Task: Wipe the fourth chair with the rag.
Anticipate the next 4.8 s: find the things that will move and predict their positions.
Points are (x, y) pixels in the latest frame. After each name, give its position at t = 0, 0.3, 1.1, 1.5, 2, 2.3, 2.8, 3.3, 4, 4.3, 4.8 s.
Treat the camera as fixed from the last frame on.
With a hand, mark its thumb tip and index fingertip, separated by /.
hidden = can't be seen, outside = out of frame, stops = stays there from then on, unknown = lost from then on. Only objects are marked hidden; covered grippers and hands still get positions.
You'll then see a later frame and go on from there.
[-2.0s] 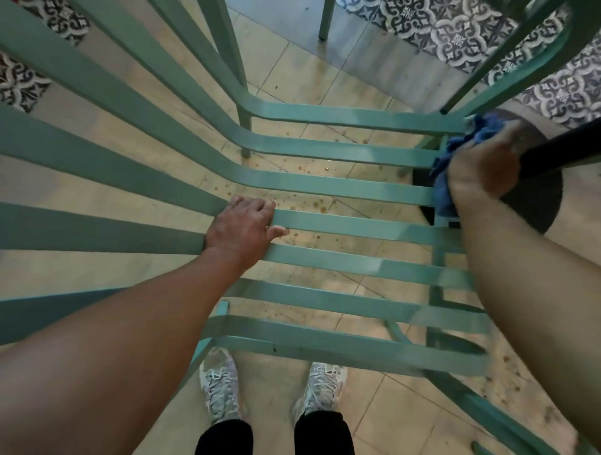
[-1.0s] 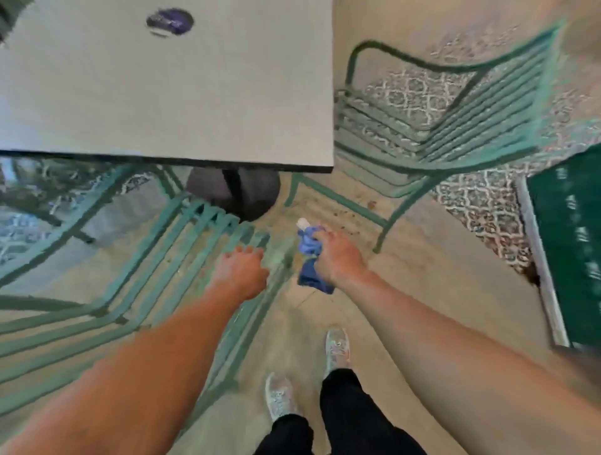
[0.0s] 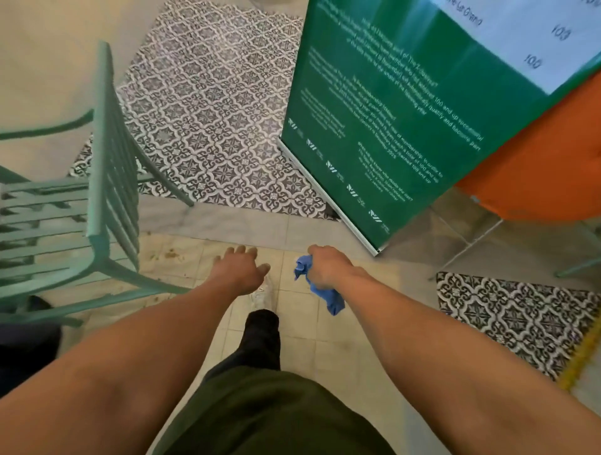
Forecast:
blue rag: (317, 283) (288, 177) (217, 35) (145, 15) outside outside (25, 224) (48, 278) (13, 278) (111, 243) (121, 233)
left hand: (267, 264)/(253, 250) (246, 180)/(233, 178) (187, 43)/(172, 56) (121, 27)/(112, 46) (2, 91)/(3, 115) (36, 140)/(54, 161) (98, 198)/(108, 212) (118, 215)/(126, 226) (111, 220)/(118, 230) (120, 217)/(129, 225) (124, 219)/(128, 225)
right hand: (314, 272)/(313, 261) (289, 172)/(284, 164) (211, 28)/(204, 32) (135, 10)/(130, 15) outside outside (18, 235)/(17, 230) (44, 273)/(34, 284) (14, 274)/outside (107, 237)/(106, 246) (116, 227)/(117, 237)

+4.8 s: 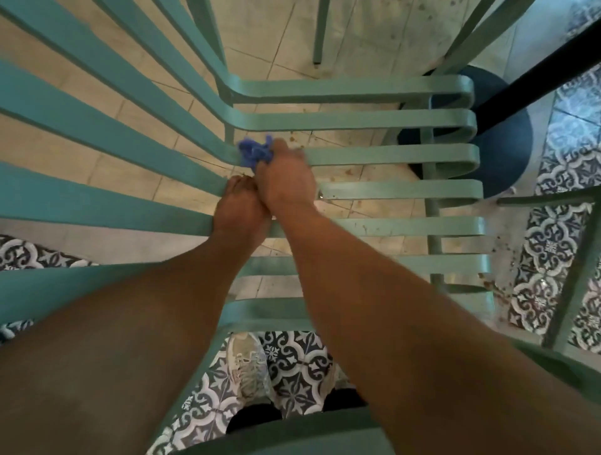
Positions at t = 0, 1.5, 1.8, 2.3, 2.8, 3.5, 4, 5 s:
blue rag: (255, 153) (385, 261) (358, 273) (393, 278) (345, 227) (394, 189) (243, 150) (341, 306)
left hand: (263, 200)/(262, 193) (282, 198)/(266, 190) (283, 198)/(266, 187) (282, 199)/(267, 189) (282, 200)/(265, 193) (281, 200)/(267, 185) (282, 199)/(267, 189) (325, 299)/(329, 198)
right hand: (263, 164)/(267, 150) (390, 280)/(384, 240) (358, 254)/(357, 234) (415, 305)/(402, 279) (360, 219)/(361, 200) (417, 168)/(424, 163) (258, 134)/(254, 121) (343, 287)/(339, 253)

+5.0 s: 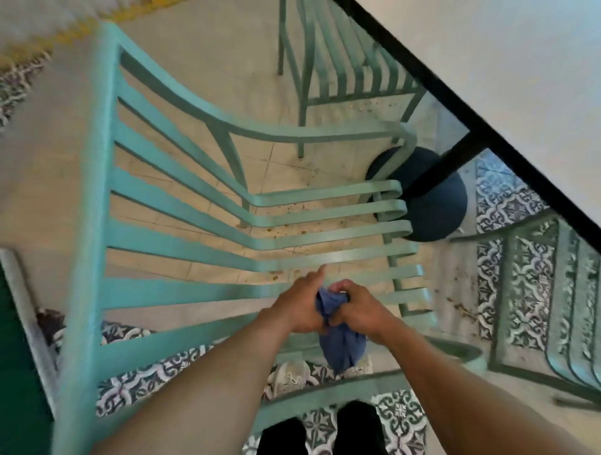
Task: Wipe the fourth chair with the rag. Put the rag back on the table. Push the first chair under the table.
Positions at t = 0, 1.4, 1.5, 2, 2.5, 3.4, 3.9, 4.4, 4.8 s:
blue rag: (339, 330) outside outside outside outside stops
green slatted chair: (258, 265) (258, 265) (258, 265) (258, 265) (258, 265) (258, 265) (258, 265) (281, 259) (223, 244)
left hand: (328, 323)/(323, 269) outside outside (550, 203)/(550, 166) (265, 339)/(245, 288) outside outside (91, 175)/(131, 156) outside/(36, 175)
right hand: (337, 316)/(332, 298) outside outside outside (299, 352)/(297, 306) outside outside (94, 301)/(136, 304) (39, 323)/(84, 311)

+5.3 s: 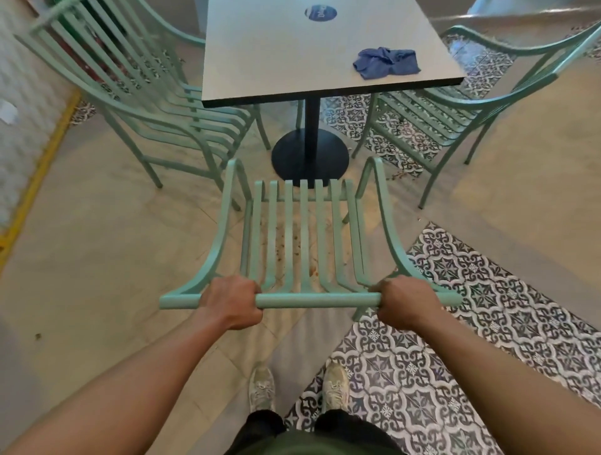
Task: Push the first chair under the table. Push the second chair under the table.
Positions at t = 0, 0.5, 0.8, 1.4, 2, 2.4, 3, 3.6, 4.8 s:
green slatted chair: (305, 263) (308, 229) (311, 205) (316, 178) (316, 178) (316, 179) (369, 170) stops
left hand: (256, 305)/(259, 298) (270, 254)/(269, 251) (280, 222)/(275, 219) (287, 178)/(278, 174) (294, 181)/(283, 176) (293, 179)/(286, 174) (417, 273)/(415, 246) (588, 242)/(567, 219) outside
right hand: (380, 302)/(371, 295) (374, 250)/(372, 244) (376, 215)/(379, 211) (376, 173)/(378, 169) (382, 173)/(383, 170) (385, 175)/(385, 164) (442, 285)/(465, 281) outside outside

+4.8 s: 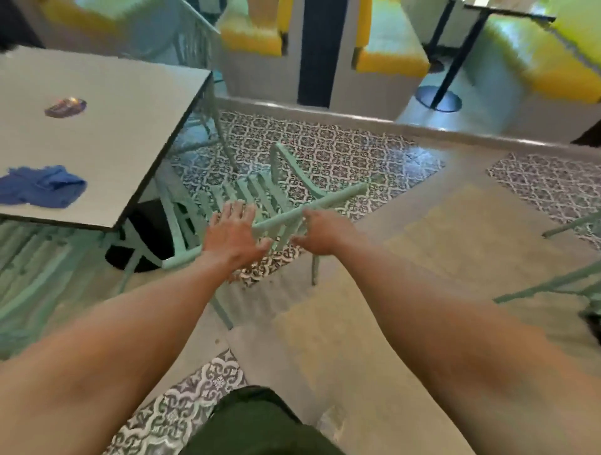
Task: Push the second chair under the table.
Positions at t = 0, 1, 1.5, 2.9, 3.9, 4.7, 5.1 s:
green slatted chair: (254, 216) (268, 236) (286, 233) (243, 222) (216, 222) (214, 220) (190, 214)
left hand: (271, 239)/(252, 204) (272, 233)/(260, 241) (334, 211)/(319, 222) (313, 166)/(305, 182) (284, 159)/(278, 173) (291, 159)/(263, 149) (350, 153)/(329, 154)
right hand: (291, 235)/(301, 208) (327, 203)/(325, 204) (360, 174)/(353, 176) (315, 136)/(312, 137) (286, 128)/(289, 125) (304, 129)/(283, 107) (353, 139)/(345, 135)

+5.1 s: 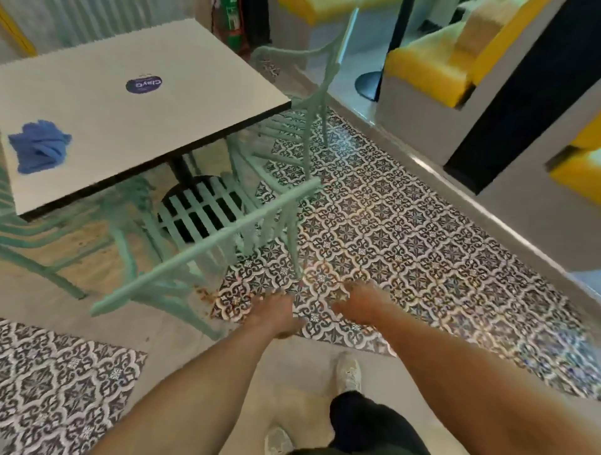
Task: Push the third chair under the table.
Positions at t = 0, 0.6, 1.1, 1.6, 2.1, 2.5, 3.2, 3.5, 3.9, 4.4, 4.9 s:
green slatted chair: (305, 108) (305, 108) (305, 108) (305, 108) (305, 108) (300, 96) (312, 102) (324, 96) (324, 94) (308, 100) (289, 101)
left hand: (307, 317)/(292, 291) (439, 172)/(419, 153) (435, 105)/(416, 94) (405, 48)/(386, 40) (381, 20)/(358, 12) (345, 56)/(330, 62) (351, 54)/(344, 63) (367, 39)/(362, 47) (366, 30)/(363, 40) (349, 33)/(349, 43) (331, 36)/(333, 45)
right hand: (330, 301)/(343, 280) (453, 178)/(466, 157) (452, 106)/(459, 91) (421, 49)/(421, 35) (390, 19)/(379, 3) (356, 34)/(341, 27) (353, 34)/(342, 41) (356, 23)/(348, 32) (347, 17)/(342, 26) (327, 20)/(323, 29) (309, 17)/(306, 25)

